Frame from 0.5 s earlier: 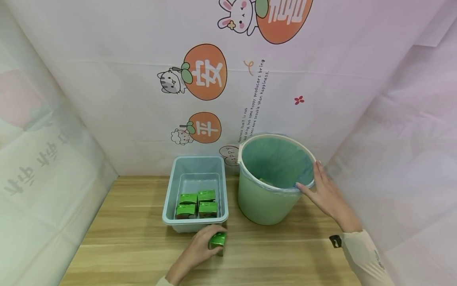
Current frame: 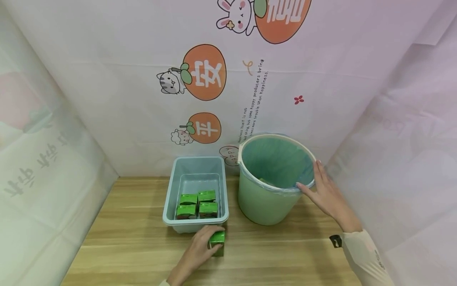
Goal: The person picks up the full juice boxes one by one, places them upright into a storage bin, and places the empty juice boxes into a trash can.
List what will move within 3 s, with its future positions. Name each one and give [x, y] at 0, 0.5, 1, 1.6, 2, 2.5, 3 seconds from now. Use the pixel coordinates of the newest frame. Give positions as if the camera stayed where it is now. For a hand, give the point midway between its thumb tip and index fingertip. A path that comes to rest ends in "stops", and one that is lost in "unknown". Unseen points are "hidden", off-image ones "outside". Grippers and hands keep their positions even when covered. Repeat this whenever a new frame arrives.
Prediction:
green juice box: [217, 242] [223, 236] [228, 203] [244, 168] [261, 151] hidden hidden
left hand: [228, 238] [234, 229] [237, 193] [253, 151] [272, 132] [274, 136] [256, 146]

